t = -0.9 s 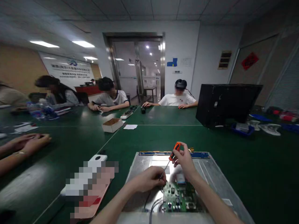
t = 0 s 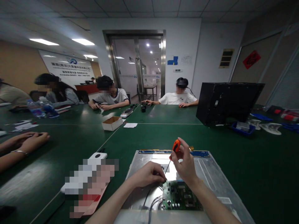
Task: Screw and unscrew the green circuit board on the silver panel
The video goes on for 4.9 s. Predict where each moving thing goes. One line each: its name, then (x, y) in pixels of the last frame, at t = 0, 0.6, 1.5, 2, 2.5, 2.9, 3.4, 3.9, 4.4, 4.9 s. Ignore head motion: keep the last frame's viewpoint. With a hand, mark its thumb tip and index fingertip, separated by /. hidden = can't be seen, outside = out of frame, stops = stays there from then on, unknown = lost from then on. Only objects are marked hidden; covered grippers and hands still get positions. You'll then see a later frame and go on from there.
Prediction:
orange-handled screwdriver: (174, 151) (168, 157) stops
right hand: (173, 152)/(177, 139) (167, 161)/(169, 146) (166, 161)/(168, 147) stops

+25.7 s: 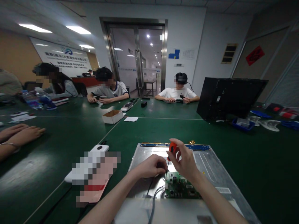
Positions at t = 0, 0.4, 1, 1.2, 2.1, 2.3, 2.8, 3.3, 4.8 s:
right hand: (169, 152)/(169, 142) (167, 153)/(171, 145) (171, 152)/(168, 141) (171, 153)/(169, 141) (169, 153)/(169, 146) (167, 151)/(166, 149) (164, 153)/(166, 151) (164, 154)/(166, 153) (162, 156)/(168, 155)

